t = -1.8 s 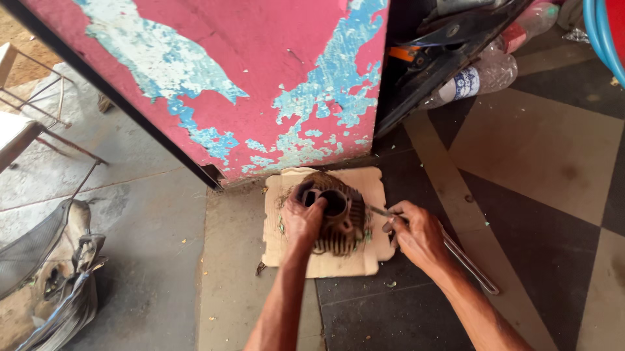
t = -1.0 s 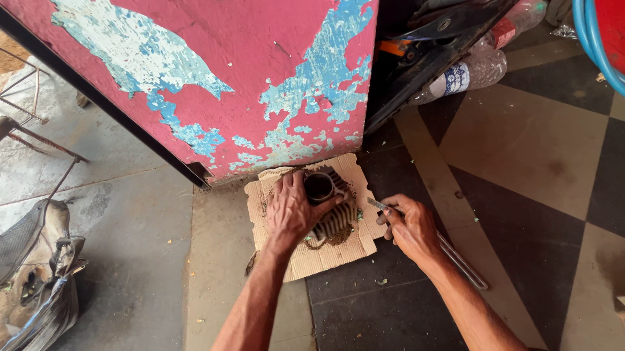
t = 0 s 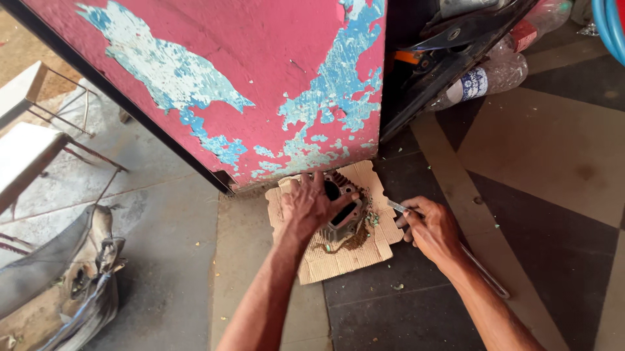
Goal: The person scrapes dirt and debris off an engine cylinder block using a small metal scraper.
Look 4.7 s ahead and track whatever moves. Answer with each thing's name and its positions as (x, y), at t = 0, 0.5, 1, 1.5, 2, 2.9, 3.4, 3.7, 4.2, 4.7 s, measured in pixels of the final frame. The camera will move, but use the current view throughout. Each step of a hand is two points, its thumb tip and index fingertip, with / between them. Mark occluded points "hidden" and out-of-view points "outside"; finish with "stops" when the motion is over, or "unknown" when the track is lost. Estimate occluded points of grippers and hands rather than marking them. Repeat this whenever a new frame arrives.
finned engine cylinder block: (334, 207) (339, 209) (342, 207) (342, 208) (342, 209) (329, 214) (313, 206) (304, 196) (300, 184) (306, 179)
small metal scraper blade: (399, 208) (391, 210) (388, 214) (390, 215) (387, 211) (393, 208) (390, 208) (385, 209) stops
left hand: (357, 199)/(319, 165) (336, 176)/(314, 174) (335, 176)/(315, 183) (334, 177)/(317, 182) (359, 191)/(340, 170) (339, 210)/(313, 181) (310, 192)/(309, 183) (300, 170)/(300, 166) (297, 157)/(274, 150) (313, 199)/(290, 164)
right hand: (407, 213)/(402, 209) (403, 213)/(397, 210) (402, 215)/(396, 213) (403, 215)/(398, 213) (400, 211)/(395, 210) (405, 210)/(399, 208) (401, 209)/(396, 208) (398, 213)/(392, 210) (398, 213)/(391, 211) (392, 211)/(387, 208)

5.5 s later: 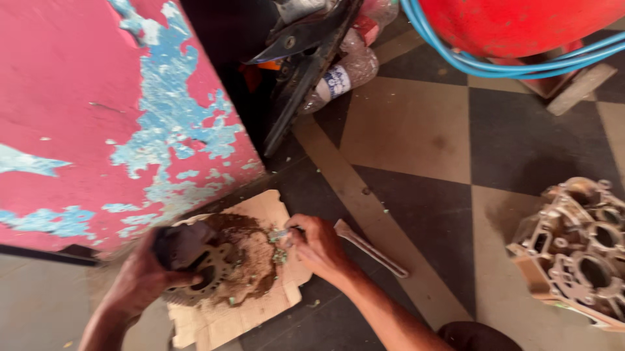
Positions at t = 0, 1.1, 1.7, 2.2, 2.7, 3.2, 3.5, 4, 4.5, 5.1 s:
finned engine cylinder block: (195, 259) (209, 250) (208, 246) (205, 245) (207, 245) (207, 247) (206, 247) (206, 245) (207, 253) (219, 247)
small metal scraper blade: (281, 234) (267, 248) (265, 236) (251, 229) (251, 228) (249, 233) (250, 235) (253, 251) (259, 237) (267, 235)
left hand: (200, 279)/(180, 233) (198, 210)/(183, 213) (186, 208)/(178, 212) (169, 200)/(164, 209) (168, 200)/(165, 211) (170, 203)/(171, 215) (175, 202)/(174, 213) (177, 195)/(169, 205) (179, 212)/(178, 219) (190, 233)/(183, 218)
right hand: (290, 231)/(287, 230) (277, 243)/(272, 243) (275, 236)/(267, 234) (262, 227)/(256, 223) (257, 233)/(246, 228) (253, 237)/(246, 231) (253, 241)/(247, 234) (258, 253)/(254, 253) (267, 231)/(261, 222) (225, 205)/(228, 216)

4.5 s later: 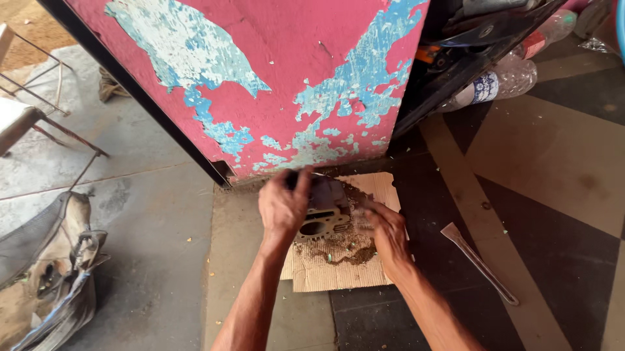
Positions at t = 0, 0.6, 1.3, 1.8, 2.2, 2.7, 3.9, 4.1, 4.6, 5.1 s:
finned engine cylinder block: (319, 210) (324, 209) (339, 220) (322, 211) (320, 207) (318, 208) (320, 209) (324, 207) (322, 207) (320, 211)
small metal scraper blade: (357, 212) (366, 212) (376, 213) (350, 230) (372, 212) (345, 226) (344, 232) (338, 229) (341, 232) (341, 223)
left hand: (310, 165)/(299, 172) (303, 188)/(294, 173) (320, 172)/(302, 198) (313, 180)/(313, 169) (310, 181)/(291, 192) (302, 179)/(286, 191) (303, 179)/(289, 190) (306, 179)/(292, 191) (308, 178)/(292, 188) (325, 198)/(298, 169)
right hand: (369, 208)/(361, 199) (348, 171)/(338, 183) (379, 213)/(375, 205) (358, 235)/(351, 219) (390, 225)/(377, 213) (361, 237)/(349, 224) (367, 241)/(351, 231) (358, 243)/(345, 231) (353, 238)/(347, 230) (360, 229)/(348, 225)

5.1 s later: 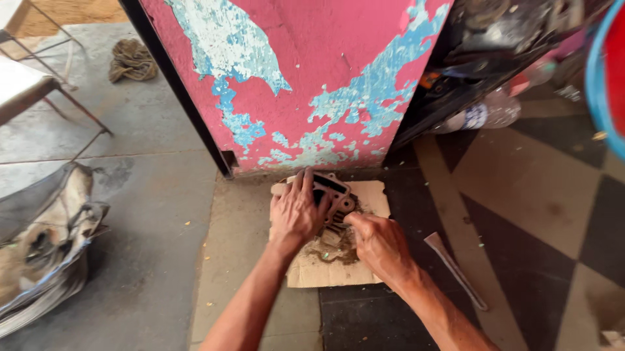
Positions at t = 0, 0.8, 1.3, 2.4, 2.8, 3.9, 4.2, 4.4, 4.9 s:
small metal scraper blade: (343, 219) (358, 209) (355, 203) (344, 202) (362, 202) (360, 199) (365, 201) (359, 199) (364, 194)
left hand: (331, 195)/(308, 166) (338, 249)/(312, 179) (342, 248)/(310, 175) (340, 241)/(311, 177) stops
right hand: (360, 227)/(350, 221) (380, 214)/(363, 209) (374, 206)/(357, 206) (358, 203)/(343, 197) (384, 208)/(371, 200) (375, 206)/(362, 199) (382, 207)/(372, 206) (374, 204)/(363, 200) (379, 196)/(371, 191)

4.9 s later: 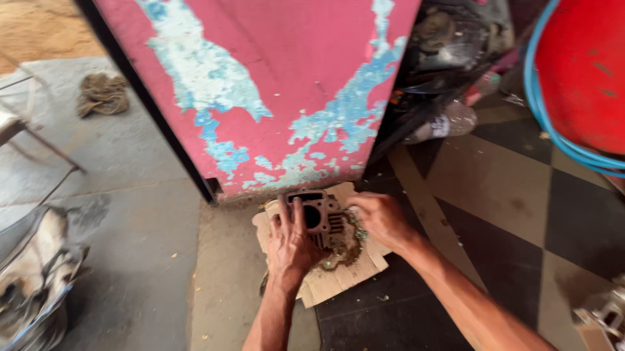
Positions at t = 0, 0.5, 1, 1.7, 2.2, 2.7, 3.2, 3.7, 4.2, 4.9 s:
small metal scraper blade: (344, 206) (344, 202) (342, 212) (342, 212) (342, 213) (353, 207) (340, 212) (359, 209) (342, 209) (341, 211)
right hand: (358, 207)/(350, 202) (357, 209)/(352, 210) (354, 222)/(345, 223) (365, 219)/(352, 223) (364, 218)/(353, 226) (373, 213)/(359, 208) (358, 219)/(346, 223) (370, 212)/(360, 204) (362, 221)/(348, 215) (361, 219)/(353, 227)

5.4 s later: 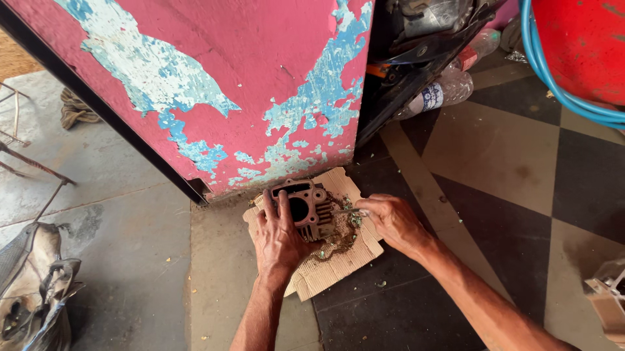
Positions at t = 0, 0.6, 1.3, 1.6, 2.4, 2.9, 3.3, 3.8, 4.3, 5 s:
small metal scraper blade: (353, 211) (341, 213) (355, 204) (336, 203) (333, 202) (334, 202) (341, 203) (335, 204) (331, 202) (338, 195)
right hand: (371, 209)/(359, 204) (363, 214)/(349, 218) (375, 205)/(365, 201) (350, 211)/(340, 207) (352, 207)/(339, 204) (363, 209)/(345, 209) (364, 207)/(351, 205) (359, 208)/(347, 214) (354, 203)/(348, 212) (353, 200)/(343, 194)

